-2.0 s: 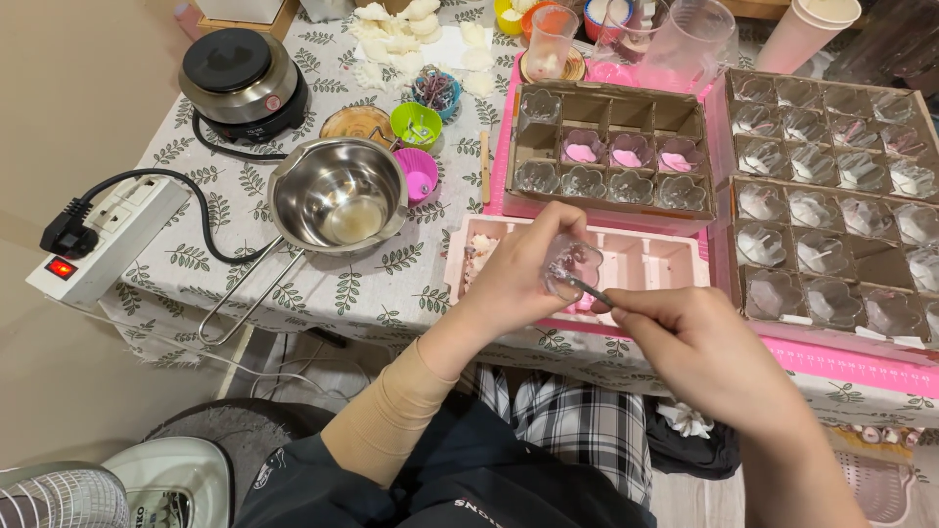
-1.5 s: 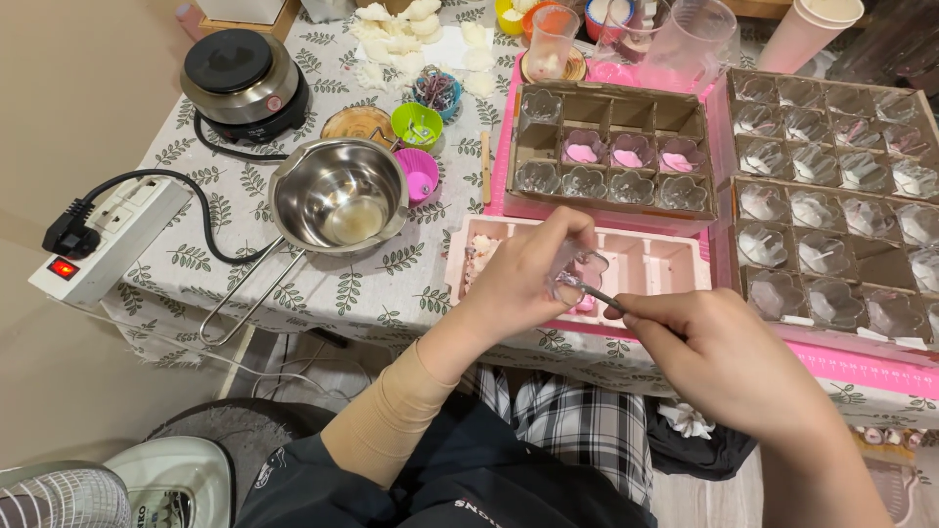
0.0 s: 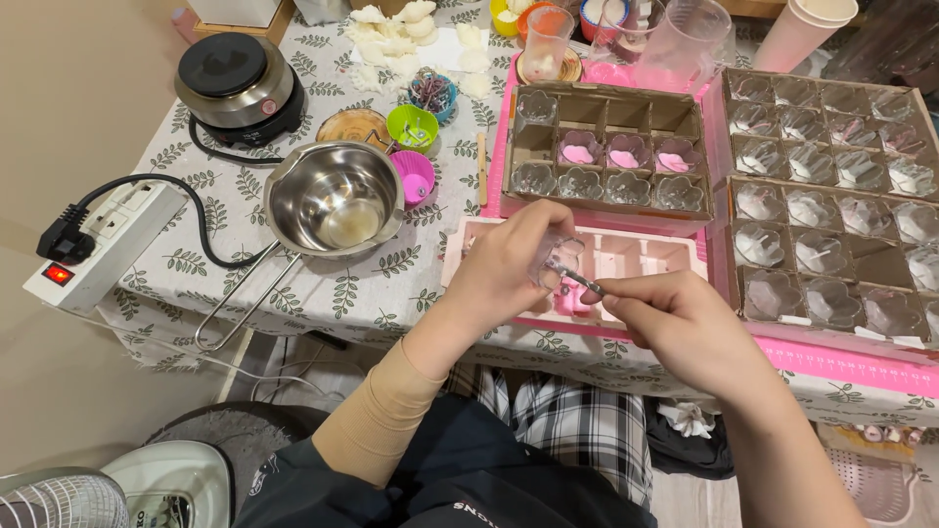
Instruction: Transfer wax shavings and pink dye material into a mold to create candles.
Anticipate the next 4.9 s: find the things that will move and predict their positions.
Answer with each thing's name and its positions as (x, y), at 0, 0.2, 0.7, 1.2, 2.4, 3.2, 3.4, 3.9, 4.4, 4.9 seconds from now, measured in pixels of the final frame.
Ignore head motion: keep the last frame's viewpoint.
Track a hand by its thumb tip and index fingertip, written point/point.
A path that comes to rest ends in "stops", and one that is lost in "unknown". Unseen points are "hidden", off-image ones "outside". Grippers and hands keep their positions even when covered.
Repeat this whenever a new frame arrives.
small clear flower-shaped glass: (559, 263) (559, 262) (456, 260) (428, 278) (545, 125) hidden hidden hidden (534, 153) (534, 153)
small flower-shaped glass with pink wax: (578, 148) (578, 148) (578, 148) (578, 148) (578, 148) (578, 148) (578, 148) (585, 143) (571, 213) (535, 261)
thin metal spatula: (587, 285) (584, 287) (618, 292) (641, 297) (699, 313) (707, 319) (706, 316) (693, 315) (662, 266) (626, 250)
left hand: (551, 276)/(563, 225) (552, 278)/(564, 223) (494, 281)/(467, 237) (472, 297)/(444, 255) (543, 153)/(532, 118) (574, 143)/(575, 128) (580, 129)/(583, 128) (577, 125)/(579, 121) (584, 200)/(565, 193) (576, 298)/(582, 233)
right hand: (609, 303)/(592, 299) (615, 300)/(591, 298) (645, 318)/(630, 292) (681, 325)/(666, 300) (712, 346)/(713, 321) (720, 356)/(719, 332) (720, 355)/(720, 326) (705, 350)/(703, 323) (664, 280)/(641, 273) (634, 262)/(613, 261)

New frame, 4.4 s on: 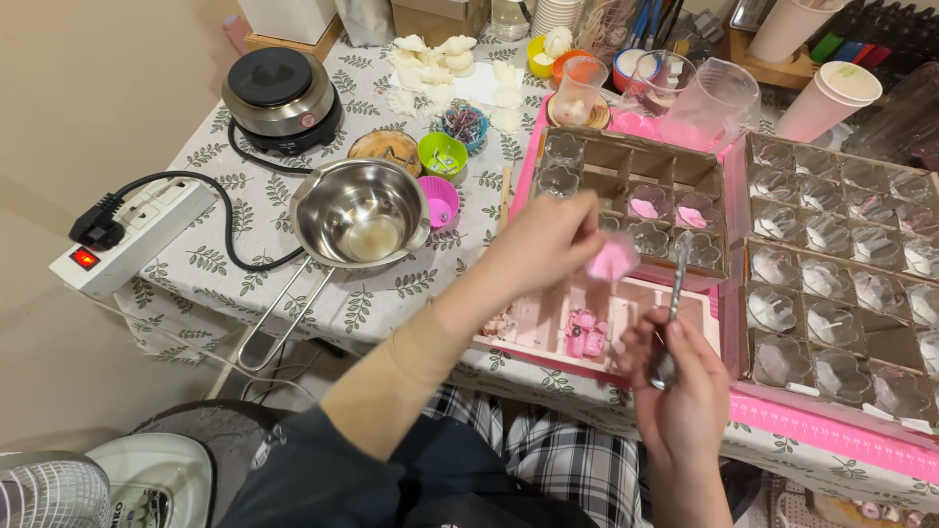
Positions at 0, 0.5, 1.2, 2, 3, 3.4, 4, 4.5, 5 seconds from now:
small flower-shaped glass with pink wax: (610, 257) (578, 293) (567, 317) (576, 345) (574, 358) (565, 348) (553, 311) (574, 305) (576, 311)
thin metal spatula: (673, 309) (639, 290) (646, 324) (616, 321) (618, 327) (609, 325) (612, 310) (617, 314) (621, 304)
left hand: (603, 237)/(584, 229) (588, 332)/(598, 269) (586, 332)/(588, 267) (600, 335)/(598, 290) (577, 349)/(600, 306) (565, 357)/(600, 312) (565, 327)/(576, 270) (588, 311)/(593, 268) (596, 321)/(600, 279)
right hand: (674, 323)/(652, 314) (646, 303)/(626, 299) (666, 346)/(667, 319) (636, 354)/(644, 359) (638, 346)/(622, 321) (639, 345)/(622, 321) (668, 355)/(635, 313) (635, 337)/(640, 335) (650, 311)/(642, 299)

